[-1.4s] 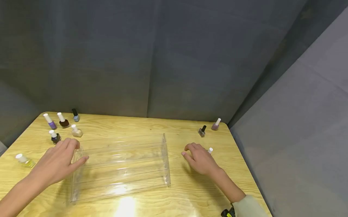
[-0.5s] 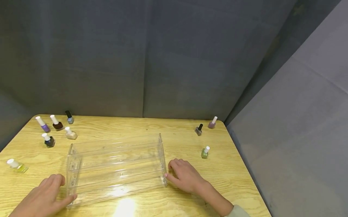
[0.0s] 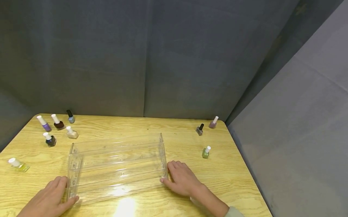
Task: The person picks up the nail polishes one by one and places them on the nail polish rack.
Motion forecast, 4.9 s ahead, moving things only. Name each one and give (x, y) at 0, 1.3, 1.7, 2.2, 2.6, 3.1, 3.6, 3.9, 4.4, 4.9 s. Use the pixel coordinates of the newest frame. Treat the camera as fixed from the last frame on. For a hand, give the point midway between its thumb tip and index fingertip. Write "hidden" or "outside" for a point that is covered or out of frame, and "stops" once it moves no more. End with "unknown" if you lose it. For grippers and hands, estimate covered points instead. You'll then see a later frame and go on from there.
clear acrylic nail polish rack: (118, 169) (118, 170) (120, 169) (123, 163) (127, 157) (131, 150) (136, 143) (137, 139) (138, 133) (139, 128)
left hand: (84, 190) (83, 187) (83, 185) (87, 178) (90, 173) (95, 165) (101, 155) (104, 151) (106, 145) (108, 139)
right hand: (170, 174) (170, 168) (171, 168) (175, 166) (177, 162) (180, 158) (183, 151) (184, 147) (183, 142) (182, 137)

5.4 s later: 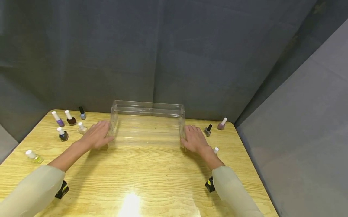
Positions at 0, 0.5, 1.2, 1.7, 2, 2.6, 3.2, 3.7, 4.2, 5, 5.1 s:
right hand: (189, 136) (187, 134) (186, 133) (187, 135) (187, 135) (187, 135) (188, 131) (200, 127) (212, 131) (218, 147) (217, 147)

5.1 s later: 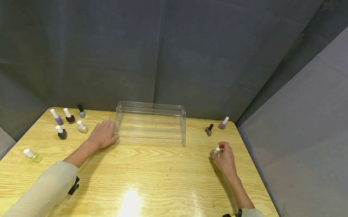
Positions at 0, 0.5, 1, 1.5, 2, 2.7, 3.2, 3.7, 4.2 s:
green nail polish with white cap: (215, 153) (215, 153) (216, 152) (208, 147) (199, 137) (184, 123) (170, 114) (158, 108) (149, 104)
right hand: (219, 147) (218, 150) (218, 149) (213, 145) (204, 135) (190, 122) (176, 113) (165, 107) (156, 103)

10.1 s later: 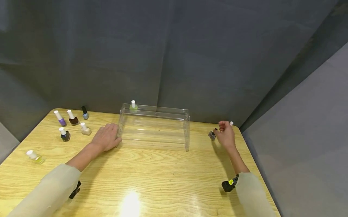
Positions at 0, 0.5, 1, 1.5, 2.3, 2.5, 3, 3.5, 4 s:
gray nail polish with black cap: (213, 134) (213, 134) (213, 134) (212, 131) (200, 117) (194, 112) (178, 107) (168, 106) (162, 106)
right hand: (221, 126) (218, 131) (217, 132) (217, 129) (204, 117) (198, 112) (183, 106) (174, 106) (168, 105)

